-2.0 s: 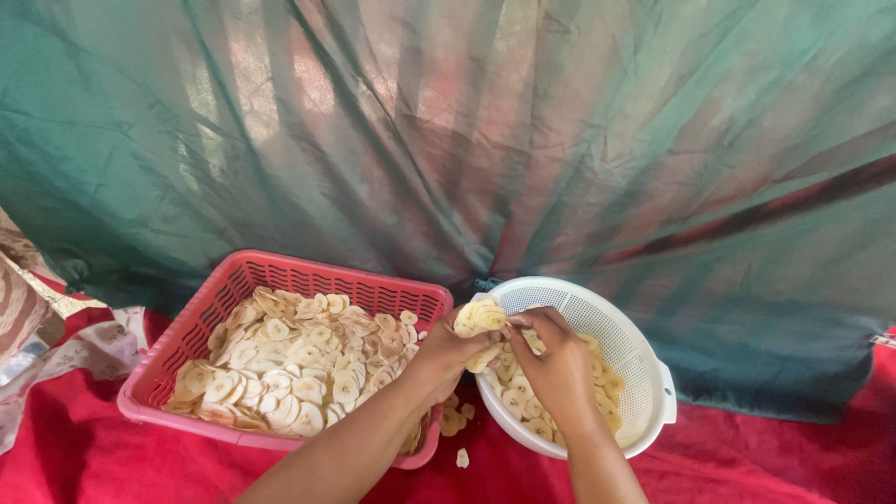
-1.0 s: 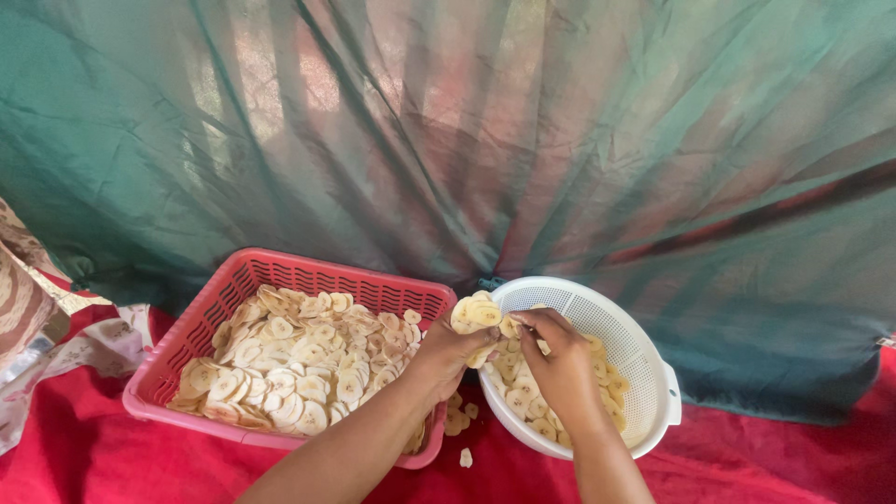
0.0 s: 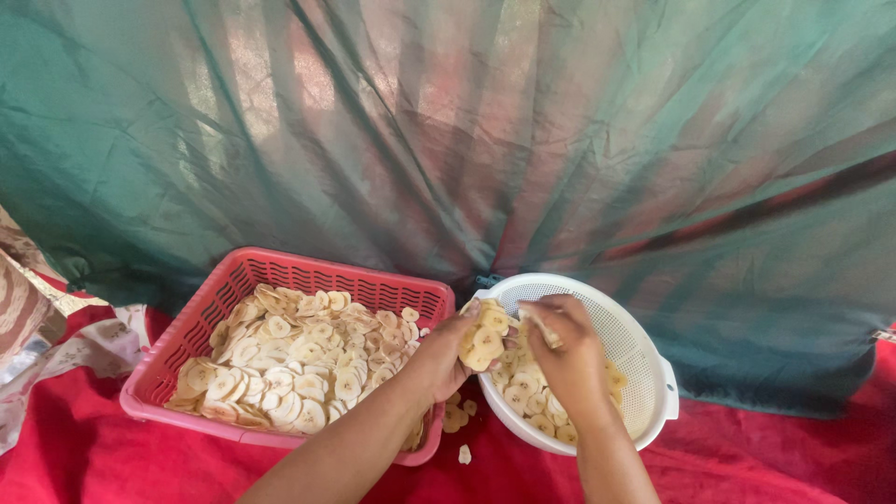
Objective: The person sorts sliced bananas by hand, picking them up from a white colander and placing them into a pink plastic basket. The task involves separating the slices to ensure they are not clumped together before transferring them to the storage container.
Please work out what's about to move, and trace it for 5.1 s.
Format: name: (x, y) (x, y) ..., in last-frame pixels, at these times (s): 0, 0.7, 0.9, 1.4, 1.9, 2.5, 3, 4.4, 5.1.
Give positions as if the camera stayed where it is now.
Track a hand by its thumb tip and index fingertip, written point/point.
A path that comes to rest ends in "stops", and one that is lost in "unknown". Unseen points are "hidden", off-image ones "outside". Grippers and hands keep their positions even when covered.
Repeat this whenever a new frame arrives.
left hand: (473, 306)/(499, 311) (480, 308)/(500, 313) (478, 311)/(499, 310) (479, 310)/(499, 315) (482, 311)/(506, 321) (486, 315)/(508, 324) (469, 303)/(512, 325) (484, 347)/(500, 303) (495, 341)/(500, 311)
right hand: (527, 328)/(520, 305) (510, 331)/(508, 318) (518, 323)/(516, 313) (502, 344)/(503, 318) (536, 314)/(531, 303) (504, 343)/(509, 320) (547, 313)/(552, 304) (511, 338)/(506, 315) (519, 337)/(510, 318)

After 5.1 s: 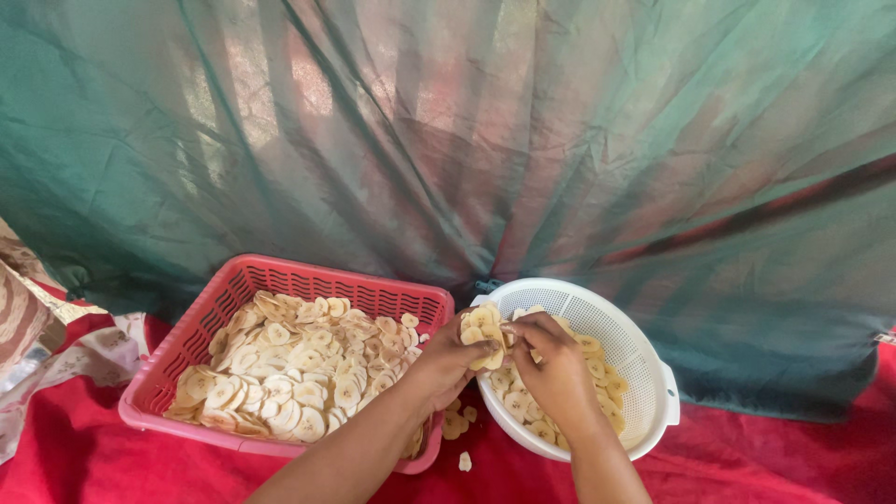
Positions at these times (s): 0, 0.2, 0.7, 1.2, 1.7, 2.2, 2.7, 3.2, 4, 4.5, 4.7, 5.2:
clump of banana slices: (483, 333) (481, 332) (478, 325) (483, 331) (479, 331) (486, 352) (479, 328) (479, 330) (485, 337) (479, 327) (476, 321) (470, 320)
left hand: (493, 346)/(497, 316) (493, 348)/(496, 313) (496, 335)/(492, 304) (470, 313)/(489, 309) (458, 305)/(490, 308) (472, 311)/(509, 325) (458, 310)/(487, 297) (468, 318)/(493, 303) (479, 331)/(498, 309) (487, 339)/(492, 308) (491, 345)/(491, 306) (473, 332)/(480, 297)
right hand: (516, 342)/(507, 324) (506, 339)/(511, 326) (523, 325)/(528, 314) (519, 332)/(521, 313) (537, 320)/(535, 307) (485, 352)/(487, 329) (531, 319)/(538, 296) (489, 355)/(483, 325) (503, 348)/(498, 326) (515, 333)/(514, 320) (541, 313)/(543, 304) (537, 320)/(536, 309)

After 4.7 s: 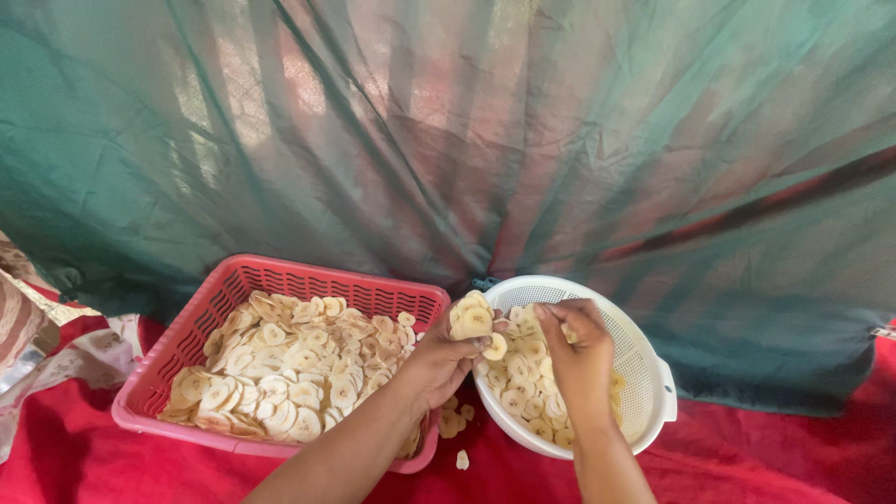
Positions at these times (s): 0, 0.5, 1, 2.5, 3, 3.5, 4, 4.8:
clump of banana slices: (473, 321) (468, 319) (477, 338) (484, 338) (482, 335) (486, 335) (486, 349) (490, 339)
left hand: (488, 345)/(488, 305) (470, 332)/(477, 296) (477, 338)/(494, 312) (476, 343)/(498, 317) (466, 317)/(496, 312) (472, 319)/(501, 312) (485, 360)/(505, 322) (479, 349)/(503, 319)
right hand: (538, 312)/(540, 303) (535, 319)/(533, 308) (496, 353)/(488, 327) (505, 347)/(496, 324) (498, 349)/(493, 328) (521, 332)/(511, 308) (500, 352)/(491, 315) (528, 321)/(526, 306)

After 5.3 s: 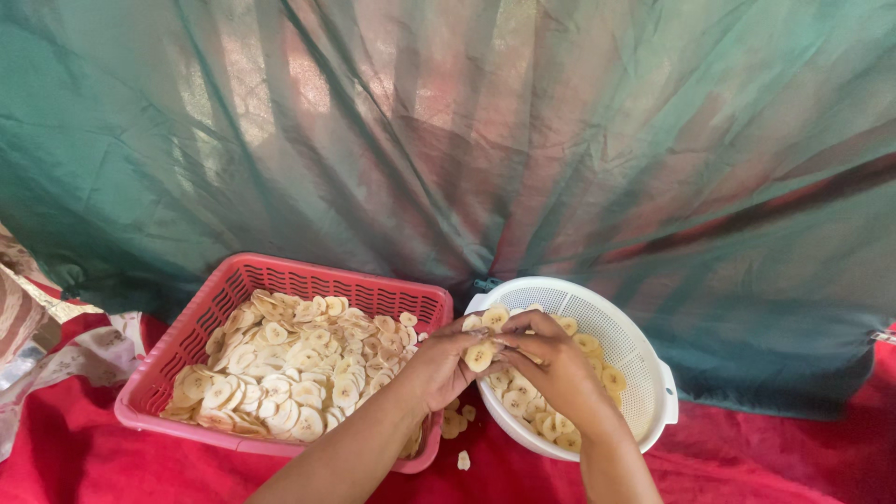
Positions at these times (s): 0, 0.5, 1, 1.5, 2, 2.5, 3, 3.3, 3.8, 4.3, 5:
left hand: (481, 332)/(496, 318) (477, 330)/(500, 315) (487, 355)/(505, 321) (498, 339)/(510, 322) (487, 329)/(502, 324) (496, 336)/(509, 334) (487, 330)/(501, 326) (496, 347)/(508, 327) (489, 335)/(497, 326) stops
right hand: (501, 357)/(496, 336) (545, 313)/(544, 304) (507, 343)/(504, 325) (510, 336)/(508, 324) (527, 325)/(526, 314) (521, 330)/(521, 321) (554, 316)/(561, 307) (518, 337)/(519, 323) (514, 336)/(509, 318) (506, 340)/(507, 321) (507, 343)/(507, 324)

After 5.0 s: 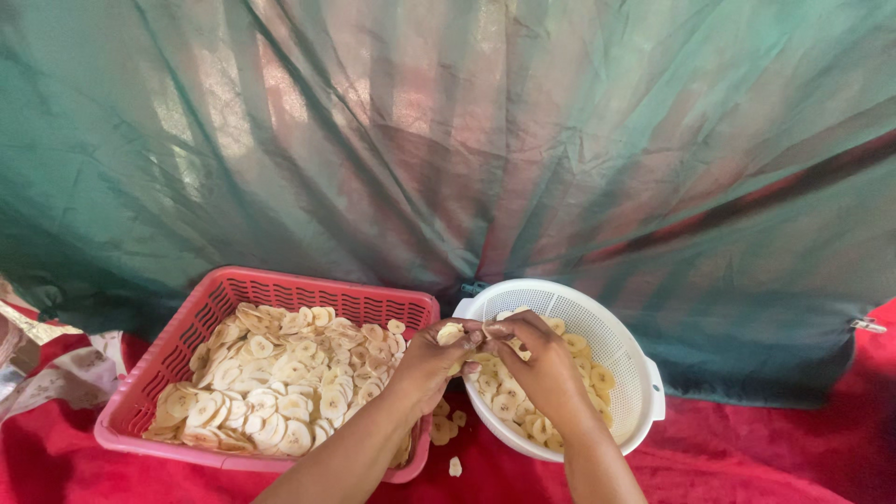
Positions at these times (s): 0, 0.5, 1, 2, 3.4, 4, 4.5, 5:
left hand: (476, 334)/(480, 330) (478, 334)/(484, 334) (476, 336)/(480, 335) (476, 335)/(479, 334) (461, 326)/(474, 308) (457, 335)/(473, 308) (463, 340)/(479, 308) (455, 332)/(467, 305)

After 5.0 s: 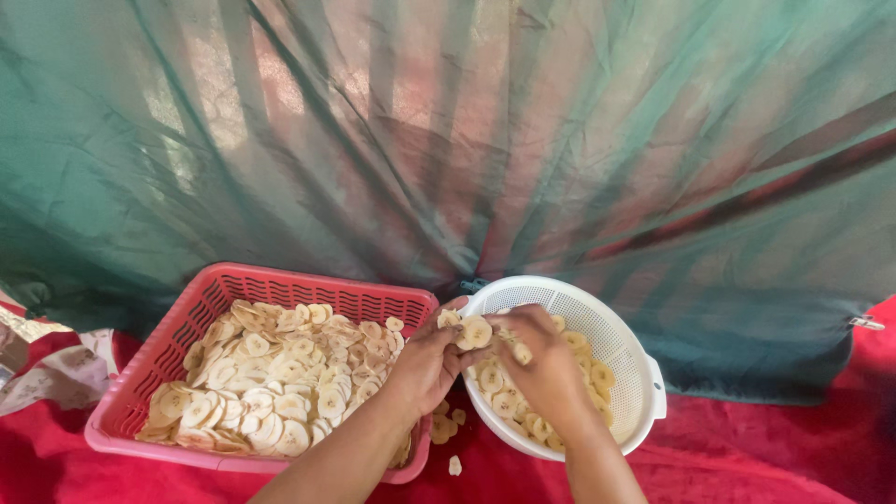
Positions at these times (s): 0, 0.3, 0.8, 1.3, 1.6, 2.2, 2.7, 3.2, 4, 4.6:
left hand: (456, 328)/(468, 300) (457, 330)/(470, 301) (470, 330)/(474, 305) (478, 329)/(477, 314) (481, 330)/(475, 315) (466, 329)/(477, 307) (453, 311)/(485, 305) (453, 311)/(481, 305) (468, 332)/(484, 301) (474, 338)/(485, 305)
right hand: (495, 347)/(491, 321) (488, 352)/(483, 336) (545, 316)/(552, 296) (516, 331)/(512, 316) (540, 321)/(532, 301) (539, 314)/(543, 305) (498, 343)/(498, 330) (500, 341)/(504, 332) (481, 349)/(483, 321) (512, 333)/(506, 315)

